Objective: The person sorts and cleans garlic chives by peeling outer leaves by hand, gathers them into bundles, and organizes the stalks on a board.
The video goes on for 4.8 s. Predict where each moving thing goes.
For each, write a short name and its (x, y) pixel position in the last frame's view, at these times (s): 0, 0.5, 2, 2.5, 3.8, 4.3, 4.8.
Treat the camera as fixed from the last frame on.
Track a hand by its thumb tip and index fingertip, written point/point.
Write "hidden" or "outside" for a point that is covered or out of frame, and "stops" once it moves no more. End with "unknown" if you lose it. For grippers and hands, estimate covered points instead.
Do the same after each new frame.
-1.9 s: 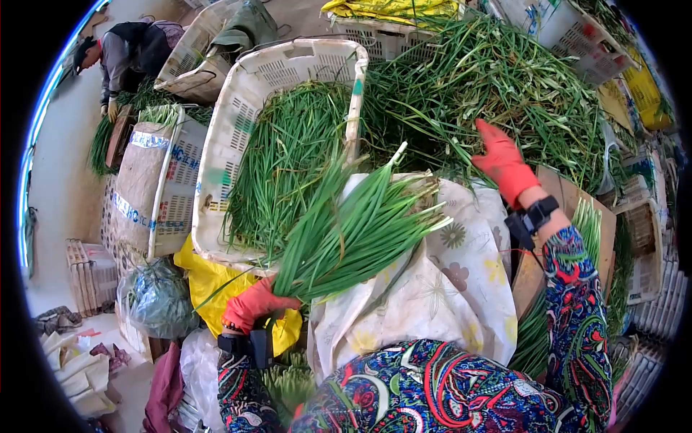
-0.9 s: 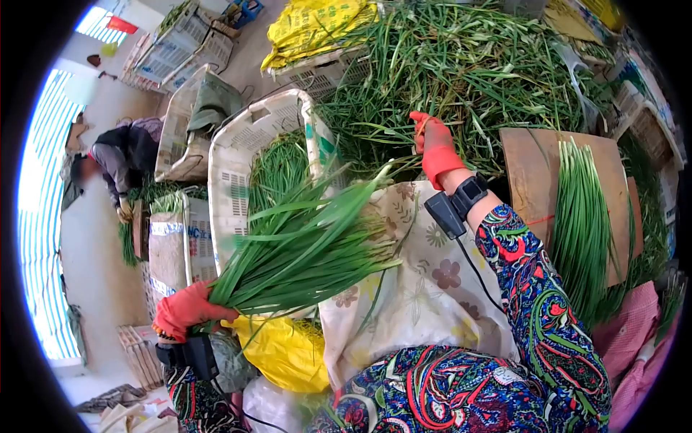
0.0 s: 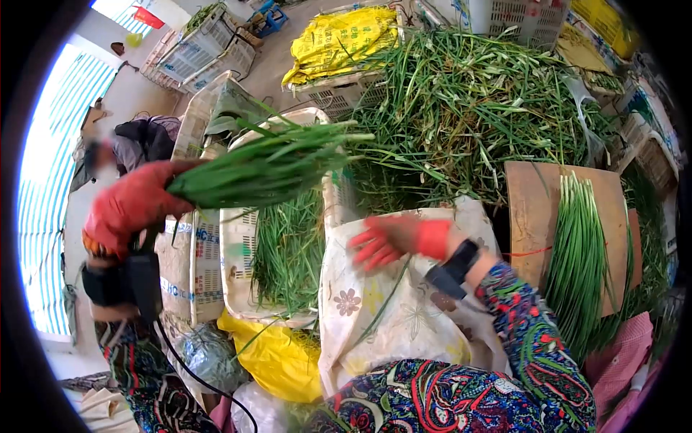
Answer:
bunch of garlic chives: (265, 168) (353, 292) (333, 307) (321, 309) (329, 309) (331, 309) (336, 311)
left hand: (186, 216)/(205, 168) (310, 378)/(305, 334) (309, 354)/(348, 341) (301, 342)/(337, 343) (308, 351)/(348, 338) (321, 358)/(346, 336) (324, 358)/(346, 337)
right hand: (369, 217)/(362, 239) (361, 233)/(335, 238) (373, 274)/(372, 266) (366, 268)/(354, 229) (493, 102)/(480, 91) (356, 257)/(382, 241) (371, 245)/(379, 239)

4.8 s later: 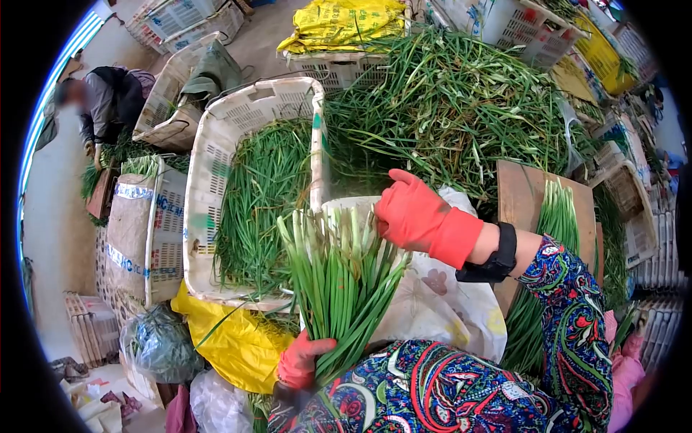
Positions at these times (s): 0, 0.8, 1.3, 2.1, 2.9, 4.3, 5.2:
bunch of garlic chives: (338, 290) (336, 294) (320, 289) (313, 291) (302, 289) (323, 295) (315, 295)
left hand: (330, 345)/(347, 320) (325, 355)/(349, 328) (302, 338)/(342, 330) (290, 334)/(336, 325) (303, 347)/(318, 313) (326, 347)/(327, 321) (319, 347)/(319, 314)
right hand: (385, 218)/(393, 212) (390, 175)/(377, 178) (366, 303)/(363, 290) (354, 252)/(351, 251) (395, 192)/(376, 197) (429, 68)/(434, 52) (404, 75)/(399, 70)

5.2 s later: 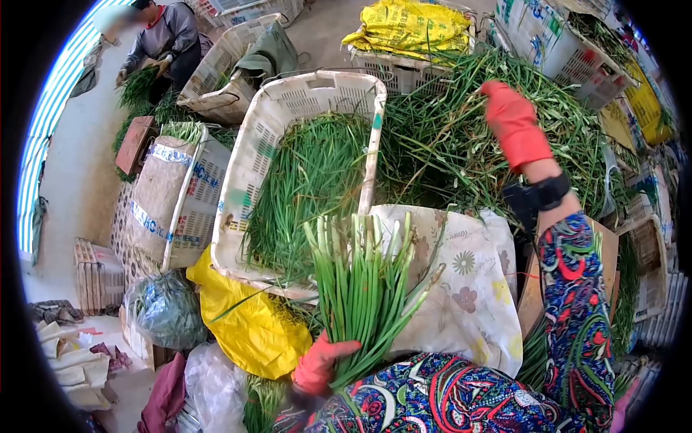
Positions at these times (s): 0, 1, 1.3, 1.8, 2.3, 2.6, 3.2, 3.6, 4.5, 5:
bunch of garlic chives: (362, 294) (372, 296) (367, 295) (376, 295) (381, 296) (385, 299) (388, 295) (382, 305) (385, 291) (383, 296)
left hand: (358, 346)/(361, 313) (367, 340)/(369, 311) (365, 339)/(368, 312) (364, 337)/(366, 311) (348, 323)/(369, 312) (356, 325)/(368, 312) (370, 341)/(372, 313) (367, 317)/(370, 301) (348, 307)/(366, 305) (350, 309)/(373, 305)
right hand: (482, 99)/(478, 93) (400, 247)/(408, 257) (387, 248)/(389, 258) (399, 212)/(389, 210) (400, 198)/(394, 214) (390, 251)/(378, 241) (448, 148)/(444, 141) (365, 287)/(377, 288) (461, 141)/(453, 121) (376, 255)/(374, 258)

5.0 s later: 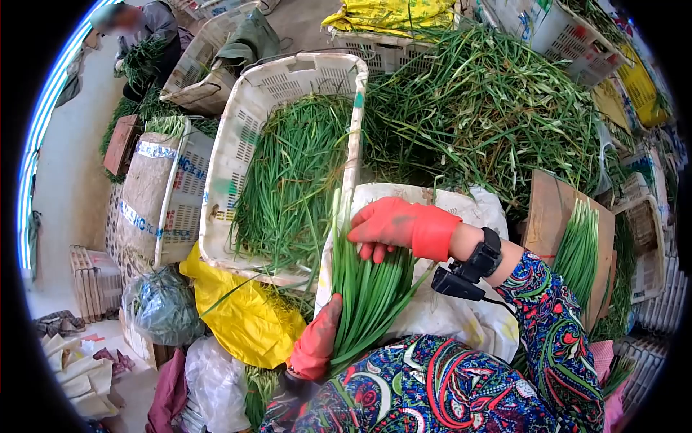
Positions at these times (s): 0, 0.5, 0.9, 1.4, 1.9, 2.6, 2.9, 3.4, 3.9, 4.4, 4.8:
left hand: (333, 294)/(358, 289) (358, 308)/(362, 291) (344, 305)/(349, 293) (348, 310)/(353, 296) (373, 325)/(368, 295) (351, 313)/(346, 291) (350, 314)/(346, 293) (365, 324)/(354, 290) stops
right hand: (356, 236)/(354, 239) (364, 212)/(365, 210) (460, 65)/(454, 50) (388, 246)/(389, 235) (403, 226)/(401, 222) (384, 244)/(392, 214) (384, 253)/(395, 234) (399, 206)/(401, 207) (373, 238)/(373, 212) (450, 109)/(450, 90) (386, 231)/(395, 237)

